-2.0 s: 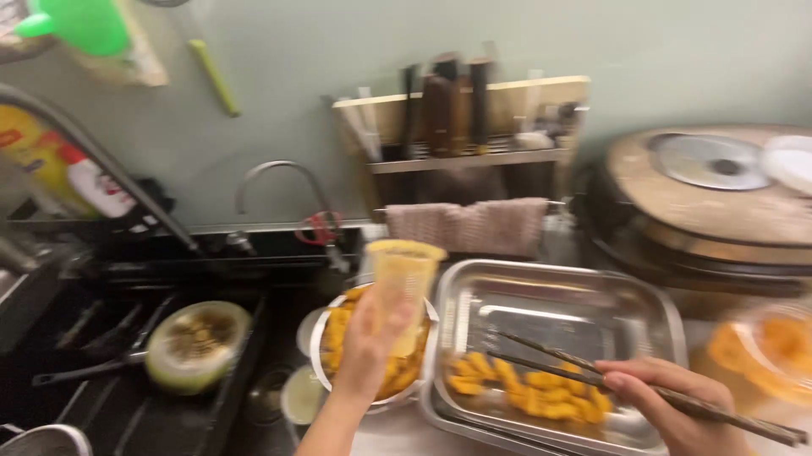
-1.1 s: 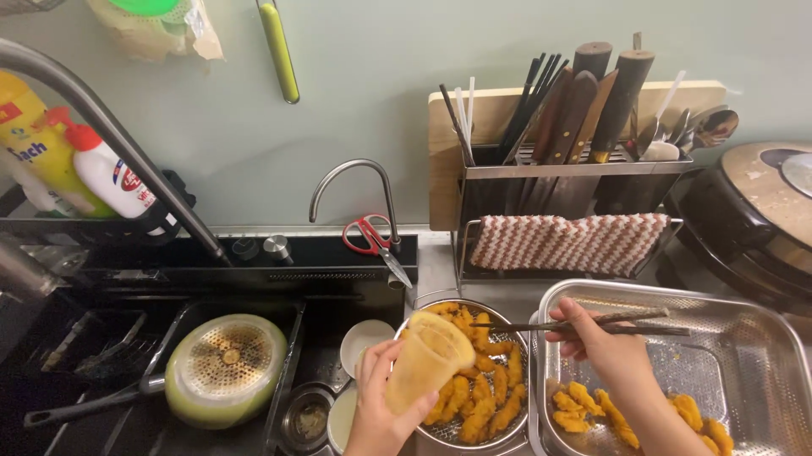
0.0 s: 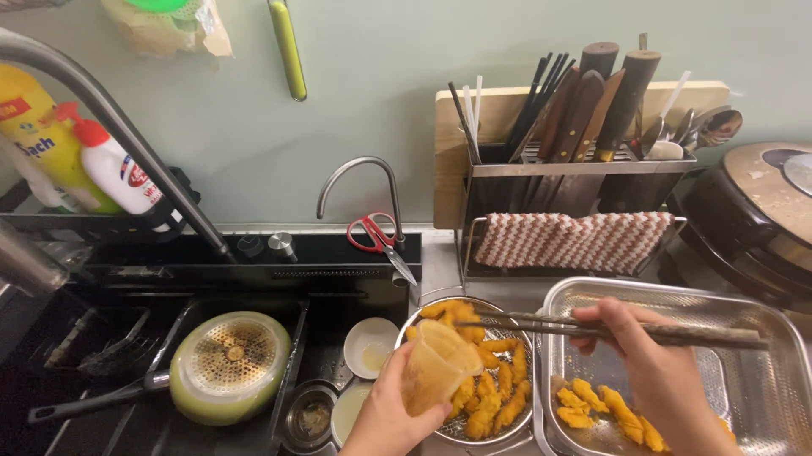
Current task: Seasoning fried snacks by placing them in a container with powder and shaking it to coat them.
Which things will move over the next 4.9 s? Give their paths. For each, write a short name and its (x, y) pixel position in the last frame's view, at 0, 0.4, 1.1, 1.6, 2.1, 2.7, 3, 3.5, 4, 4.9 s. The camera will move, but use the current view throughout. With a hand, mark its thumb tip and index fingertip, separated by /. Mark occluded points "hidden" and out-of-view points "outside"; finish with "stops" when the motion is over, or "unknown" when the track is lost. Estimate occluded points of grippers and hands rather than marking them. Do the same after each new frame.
translucent plastic cup: (438, 366) (427, 369) (441, 371) (448, 367) (454, 374) (442, 365) (444, 368) (414, 337) (428, 346) (411, 329)
pair of long dark chopsticks: (609, 329) (568, 361) (600, 325) (637, 325) (569, 356) (573, 353) (624, 321) (630, 336) (599, 348) (551, 369)
golden fried snack piece: (500, 345) (500, 345) (500, 345) (500, 345) (500, 345) (499, 349) (491, 319) hidden hidden hidden
golden fried snack piece: hidden hidden hidden hidden hidden (506, 382) (506, 382) (506, 382) (499, 361) hidden
left hand: (444, 407)/(414, 342) (436, 411)/(408, 346) (456, 413)/(428, 349) (461, 410)/(432, 350) (467, 420)/(442, 344) (464, 404)/(434, 342) (464, 410)/(433, 343) (451, 376)/(414, 321) (451, 380)/(414, 326) (442, 357)/(411, 307)
right hand: (610, 306)/(584, 311) (536, 349)/(535, 353) (580, 309)/(566, 310) (652, 297)/(616, 316) (536, 360)/(529, 348) (545, 351)/(534, 335) (592, 308)/(576, 317) (601, 319)/(592, 321) (574, 325)/(564, 343) (514, 384)/(506, 366)

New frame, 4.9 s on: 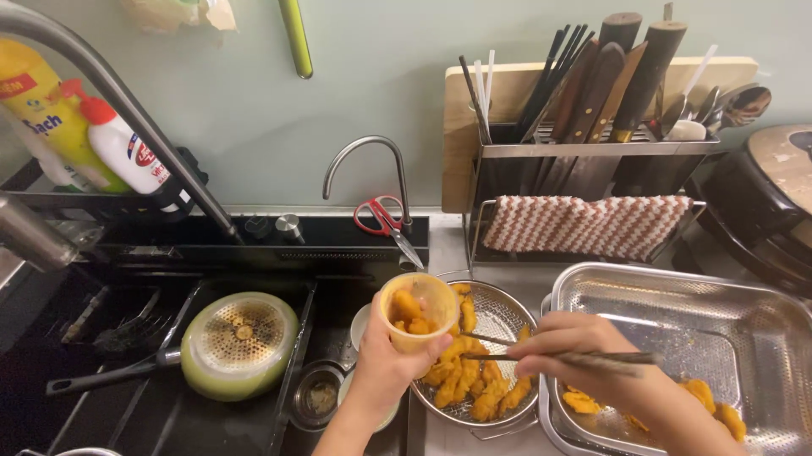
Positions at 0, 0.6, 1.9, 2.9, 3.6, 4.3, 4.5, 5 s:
translucent plastic cup: (417, 312) (445, 331) (409, 311) (459, 331) (512, 329) outside outside outside
pair of long dark chopsticks: (558, 355) (659, 318) (668, 318) (646, 306) (669, 395) (606, 382) stops
golden fried snack piece: (472, 348) (481, 296) hidden hidden hidden hidden hidden hidden
left hand: (448, 340)/(418, 289) (470, 365)/(438, 304) (456, 337)/(413, 284) (498, 373)/(461, 298) (552, 363)/(509, 297) outside outside outside
right hand: (520, 369)/(512, 351) (670, 295)/(637, 301) (630, 293)/(613, 304) (666, 276)/(627, 288) (664, 409)/(648, 380) outside outside outside

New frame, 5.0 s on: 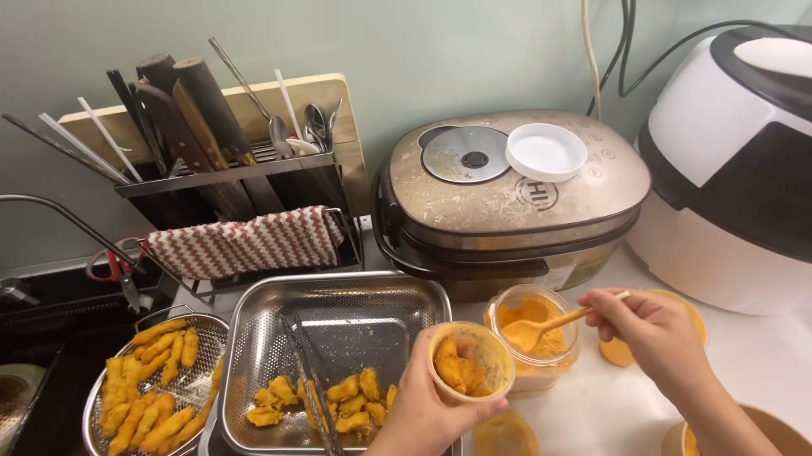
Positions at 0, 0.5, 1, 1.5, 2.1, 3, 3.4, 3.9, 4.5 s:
translucent plastic cup: (469, 365) (488, 369) (485, 369) (470, 359) (483, 361) (491, 366) (468, 375) outside outside
powder-coated plastic spoon: (554, 323) (549, 334) (531, 362) (570, 325) (585, 302) (552, 315) (559, 336) stops
round plastic cup lid: (504, 438) (504, 438) (504, 438) (504, 438) (504, 438) (504, 438) (504, 438) (520, 436) (541, 434)
left hand: (505, 402)/(467, 332) (524, 409)/(486, 333) (519, 403)/(485, 337) (505, 391)/(473, 331) (516, 399)/(483, 333) (523, 408)/(492, 332) (509, 425)/(461, 333) outside/(504, 414) outside/(501, 414)
right hand: (600, 299)/(584, 305) (634, 309)/(605, 312) (618, 365)/(597, 361) (611, 305)/(594, 306) (663, 278)/(637, 287) (636, 311)/(610, 305) (574, 340)/(606, 289) outside (566, 417)/(562, 412)

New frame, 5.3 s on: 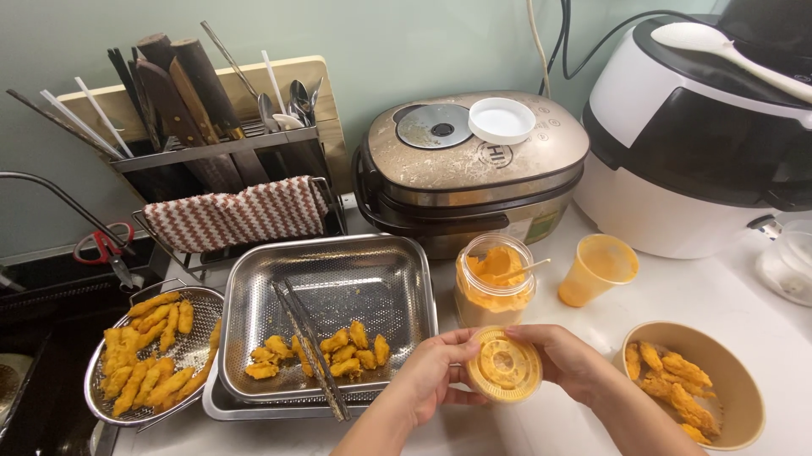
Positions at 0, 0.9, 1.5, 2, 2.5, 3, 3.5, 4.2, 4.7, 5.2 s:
translucent plastic cup: (502, 371) (496, 357) (500, 359) (483, 298) (357, 286) (340, 286) (326, 304) (332, 285) stops
round plastic cup lid: (504, 362) (500, 347) (502, 351) (515, 272) (359, 244) (336, 243) (319, 252) (329, 241) stops
left hand: (477, 344)/(488, 338) (481, 347)/(473, 332) (470, 334)/(480, 330) (348, 294)/(402, 292) (234, 320)/(292, 303) (237, 312)/(288, 301) (238, 312)/(285, 303) (241, 309)/(284, 302) (240, 309)/(282, 302) (233, 313)/(279, 306)
right hand: (514, 329)/(498, 339) (532, 343)/(510, 330) (501, 378)/(497, 321) (499, 323)/(506, 274) (374, 296)/(372, 271) (358, 289)/(361, 265) (352, 290)/(360, 263) (347, 286)/(351, 262) stops

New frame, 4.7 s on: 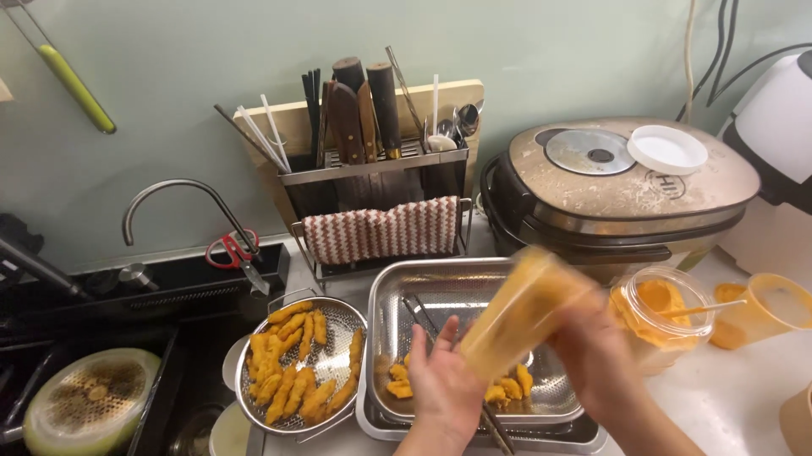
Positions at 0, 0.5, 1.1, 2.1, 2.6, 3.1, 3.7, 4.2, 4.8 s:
translucent plastic cup: (523, 314) (518, 309) (494, 352) (515, 309) (505, 312) (505, 316) (505, 327) (494, 344) (522, 312)
round plastic cup lid: (557, 271) (554, 266) (519, 308) (547, 267) (532, 270) (536, 274) (537, 290) (517, 299) (557, 271)
left hand: (412, 328)/(453, 325) (408, 332)/(448, 328) (407, 336)/(449, 331) (404, 327)/(445, 321) (407, 324)/(446, 320) (412, 323)/(445, 318) (458, 323)/(505, 350) (398, 325)/(453, 312) (399, 330)/(451, 320)
right hand: (554, 318)/(538, 290) (550, 314)/(537, 285) (549, 315)/(533, 296) (554, 300)/(539, 279) (547, 298)/(537, 275) (555, 296)/(541, 279) (555, 322)/(536, 268) (548, 314)/(539, 291) (553, 314)/(543, 289)

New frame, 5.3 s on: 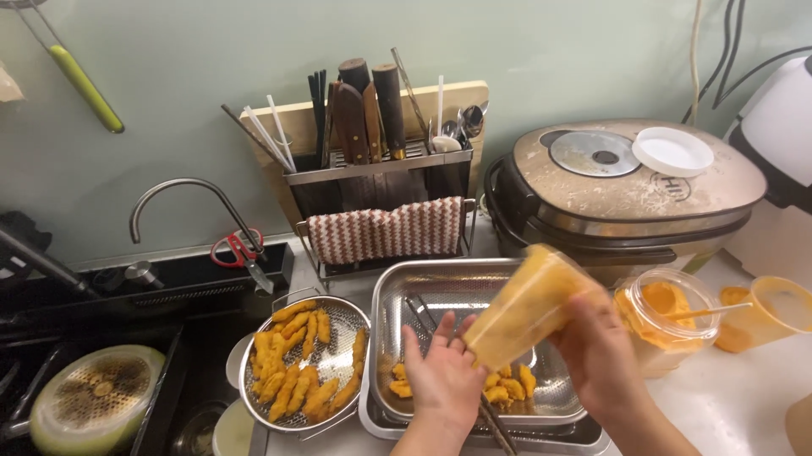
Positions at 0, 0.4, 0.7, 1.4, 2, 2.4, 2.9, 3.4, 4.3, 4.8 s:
translucent plastic cup: (528, 309) (517, 327) (521, 318) (539, 302) (566, 291) (507, 344) (511, 341) (518, 331) (502, 353) (495, 353)
round plastic cup lid: (563, 269) (545, 282) (555, 278) (573, 269) (611, 257) (532, 302) (536, 297) (546, 286) (527, 312) (520, 315)
left hand: (404, 327)/(454, 319) (406, 329)/(451, 323) (411, 328)/(454, 324) (461, 331)/(465, 326) (433, 321)/(504, 334) (405, 331)/(462, 321) (404, 333)/(456, 324) (407, 333)/(454, 329) (431, 324)/(466, 329) (437, 330)/(462, 332)
right hand: (553, 313)/(538, 290) (554, 322)/(544, 298) (555, 316)/(545, 301) (566, 305)/(561, 291) (577, 313)/(564, 287) (558, 316)/(545, 294) (557, 318)/(547, 295) (563, 319)/(549, 299) (560, 320)/(547, 305) (549, 324)/(539, 308)

